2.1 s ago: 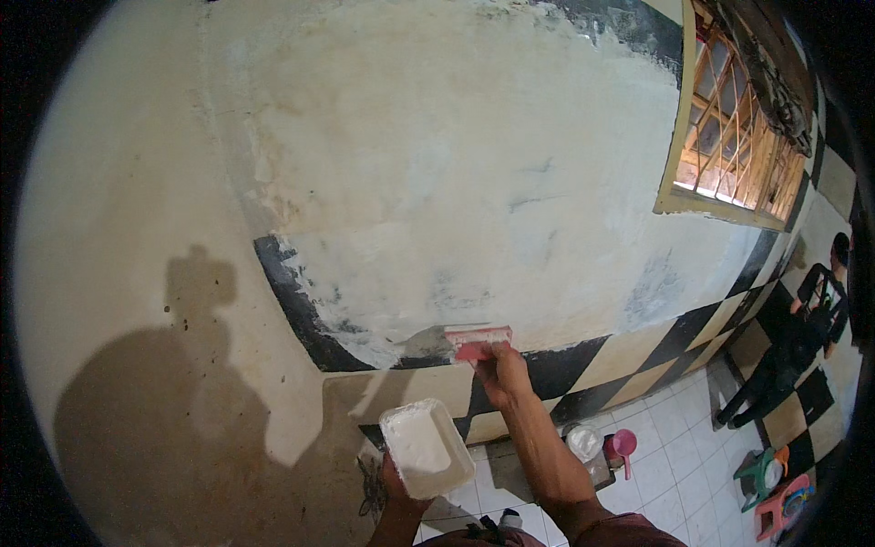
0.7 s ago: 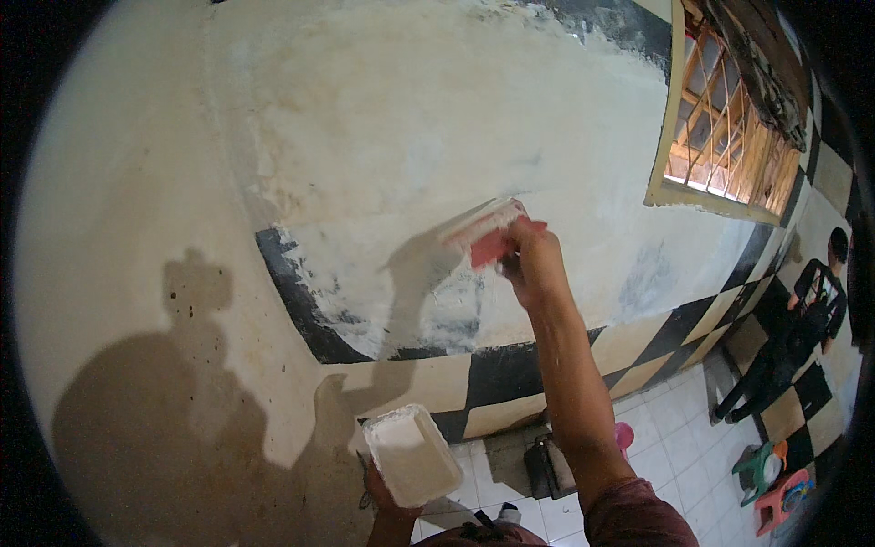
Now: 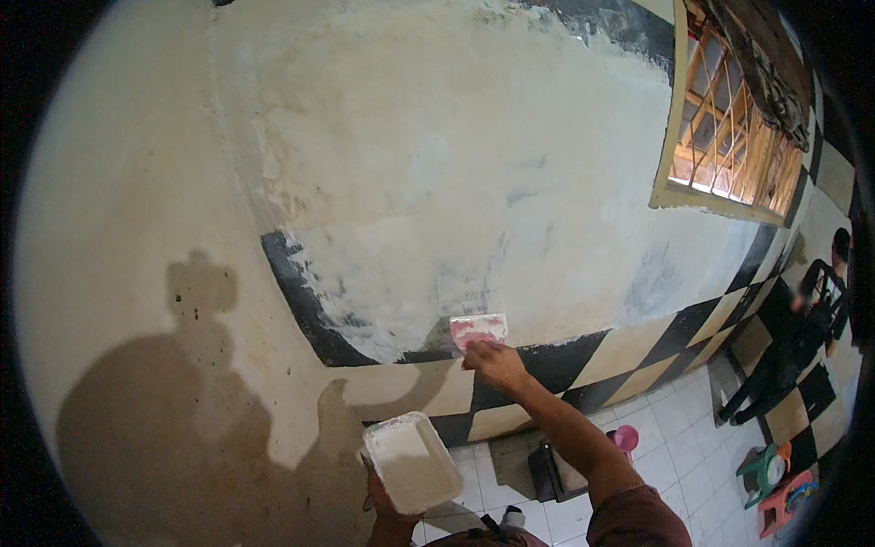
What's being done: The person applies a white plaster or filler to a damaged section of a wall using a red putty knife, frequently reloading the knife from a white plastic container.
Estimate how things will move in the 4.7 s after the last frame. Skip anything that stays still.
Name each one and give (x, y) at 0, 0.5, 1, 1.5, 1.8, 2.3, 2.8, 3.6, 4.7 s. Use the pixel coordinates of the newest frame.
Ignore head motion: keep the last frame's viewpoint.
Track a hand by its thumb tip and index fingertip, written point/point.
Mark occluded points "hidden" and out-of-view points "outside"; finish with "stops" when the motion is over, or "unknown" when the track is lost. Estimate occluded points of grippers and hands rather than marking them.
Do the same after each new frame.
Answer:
red putty knife: (479, 331) (454, 296) (498, 289) (522, 155) (526, 158) (494, 332) (472, 315) (526, 293) (467, 365)
right hand: (471, 361)/(473, 355) (433, 316)/(439, 317) (492, 319)/(489, 316) (528, 190)/(526, 185) (515, 200)/(512, 198) (485, 365)/(479, 357) (465, 341)/(461, 335) (507, 310)/(516, 319) (465, 389)/(459, 382)

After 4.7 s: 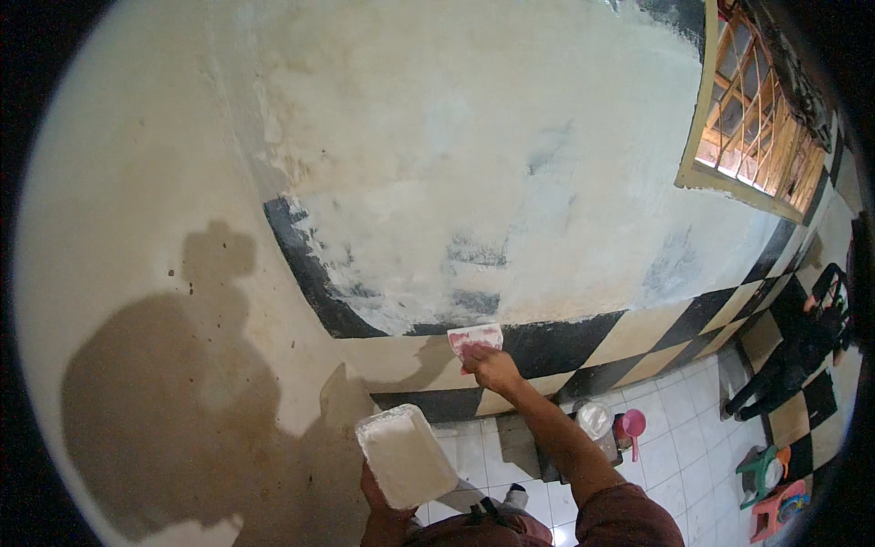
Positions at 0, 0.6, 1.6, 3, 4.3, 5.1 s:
red putty knife: (474, 341) (457, 284) (483, 303) (551, 195) (438, 331) (415, 296)
right hand: (471, 365)/(466, 357) (426, 303)/(432, 300) (481, 336)/(474, 319) (541, 228)/(547, 229) (427, 359)/(422, 356) (394, 327)/(392, 319)

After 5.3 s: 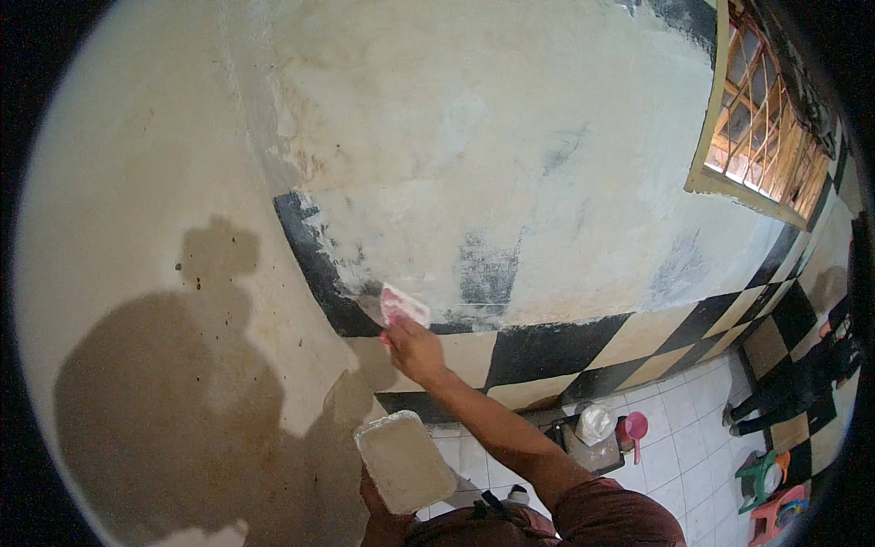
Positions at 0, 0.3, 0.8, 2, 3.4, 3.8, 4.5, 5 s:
red putty knife: (402, 308) (484, 301) (524, 330) (487, 327) (563, 136) (496, 356) (496, 348) (482, 295)
white plastic plaster container: (405, 462) (410, 464) (405, 459) (408, 459) (421, 450) (416, 458) stops
left hand: (363, 459)/(387, 438) (369, 457)/(392, 437) (366, 455)/(390, 434) (370, 457)/(392, 439) (382, 444)/(406, 426) (374, 454)/(400, 434) stops
right hand: (392, 340)/(393, 336) (469, 334)/(464, 328) (516, 351)/(518, 353) (484, 357)/(479, 349) (545, 180)/(537, 179) (485, 380)/(480, 372) (489, 371)/(485, 367) (450, 320)/(449, 313)

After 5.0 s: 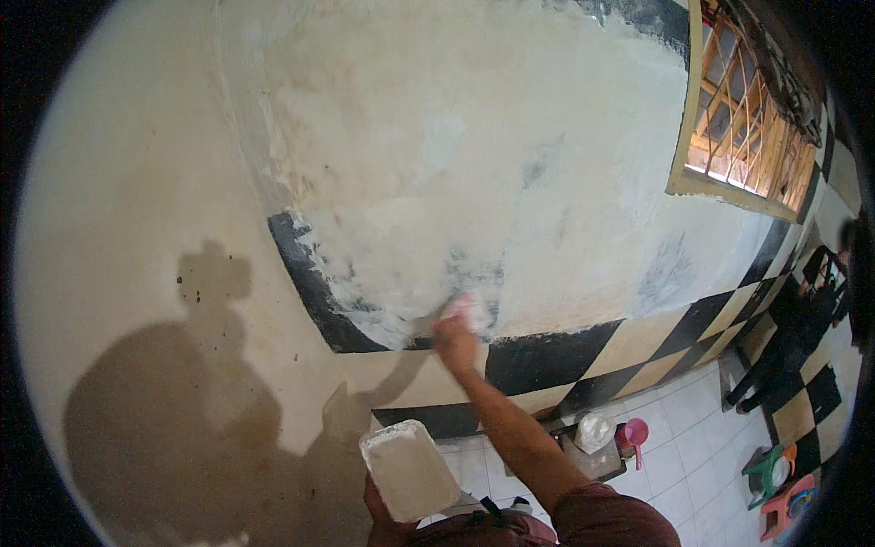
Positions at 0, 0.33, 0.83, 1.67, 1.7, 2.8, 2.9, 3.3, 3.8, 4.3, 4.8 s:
red putty knife: (461, 310) (389, 353) (570, 293) (463, 395) (472, 409) (455, 453) (453, 450) (470, 434) (469, 428) (471, 425) (478, 427)
white plastic plaster container: (410, 472) (395, 475) (420, 467) (417, 466) (421, 462) (448, 469) (443, 467) (432, 454) (433, 450) (434, 445) (443, 443)
left hand: (361, 468)/(387, 448) (352, 474)/(374, 452) (380, 462)/(408, 442) (380, 456)/(403, 436) (383, 454)/(407, 434) (414, 456)/(437, 435) (415, 455)/(438, 433) (457, 456)/(443, 414) (446, 446)/(448, 404) (433, 438)/(442, 405) (413, 423)/(448, 401)
right hand: (431, 336)/(430, 329) (385, 385)/(382, 374) (554, 307)/(555, 306) (469, 397)/(478, 401) (475, 405)/(484, 409) (453, 449)/(455, 445) (458, 447)/(462, 445) (487, 419)/(490, 411) (492, 413)/(492, 408) (496, 411)/(493, 408) (499, 416)/(496, 411)

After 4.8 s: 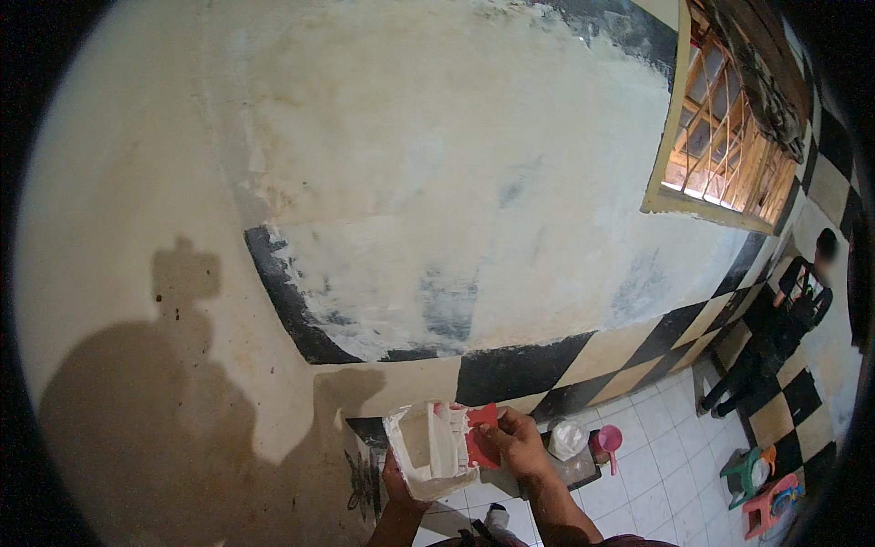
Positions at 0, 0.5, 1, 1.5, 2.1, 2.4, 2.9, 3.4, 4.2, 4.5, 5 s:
red putty knife: (463, 438) (516, 417) (576, 374) (577, 323) (595, 284) (579, 335) (578, 328) (574, 302) (580, 322) (581, 273) (551, 341)
white plastic plaster container: (429, 453) (470, 431) (530, 410) (525, 424) (511, 437) (514, 443) (507, 451) (497, 461) stops
left hand: (399, 433)/(434, 412) (434, 427)/(463, 408) (522, 417)/(523, 396) (501, 437)/(510, 411) (489, 448)/(494, 421) (501, 452)/(497, 431) (471, 460)/(491, 435) (461, 470)/(480, 444) (467, 470)/(481, 447) (466, 468)/(486, 444) (461, 471)/(478, 447)
right hand: (484, 427)/(481, 423) (535, 411)/(529, 403) (596, 369)/(586, 361) (587, 324)/(586, 323) (619, 276)/(614, 281) (592, 323)/(581, 332) (589, 325)/(583, 326) (589, 301)/(583, 301) (575, 330)/(577, 336) (572, 307)/(576, 305) (550, 367)/(551, 358)

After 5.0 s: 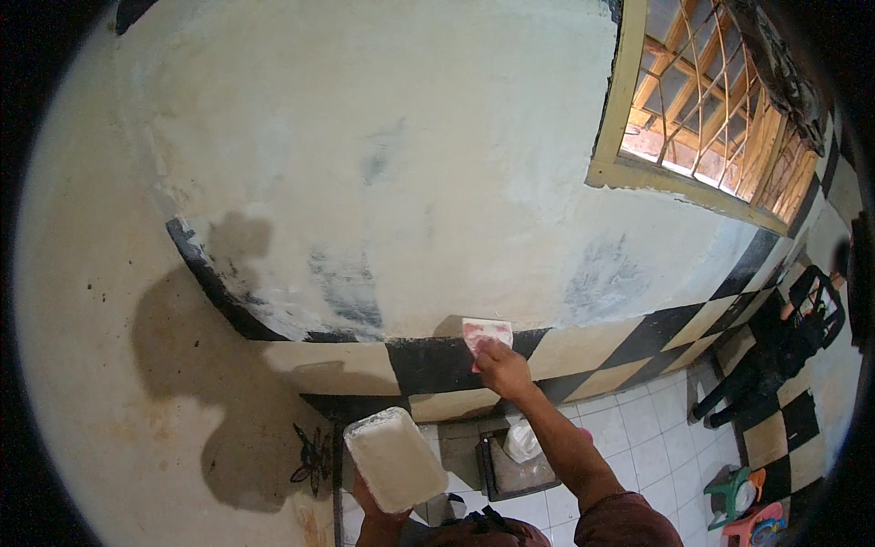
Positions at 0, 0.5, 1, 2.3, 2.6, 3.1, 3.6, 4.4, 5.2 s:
red putty knife: (487, 336) (482, 310) (511, 333) (435, 319) (526, 308) (543, 344) (532, 275) (590, 291) (447, 325)
white plastic plaster container: (395, 461) (394, 465) (400, 460) (411, 461) (416, 458) (420, 457) (422, 465) (394, 472) (337, 467)
left hand: (358, 463)/(382, 442) (356, 465)/(381, 445) (358, 461)/(384, 439) (370, 456)/(398, 434) (372, 455)/(400, 434) (378, 456)/(406, 436) (382, 459)/(411, 441) (349, 470)/(378, 450) (293, 458)/(323, 442)
right hand: (483, 365)/(485, 356) (458, 330)/(464, 329) (493, 359)/(498, 356) (427, 350)/(432, 340) (505, 341)/(510, 339) (534, 366)/(535, 355) (505, 296)/(506, 295) (569, 305)/(570, 309) (431, 359)/(434, 354)

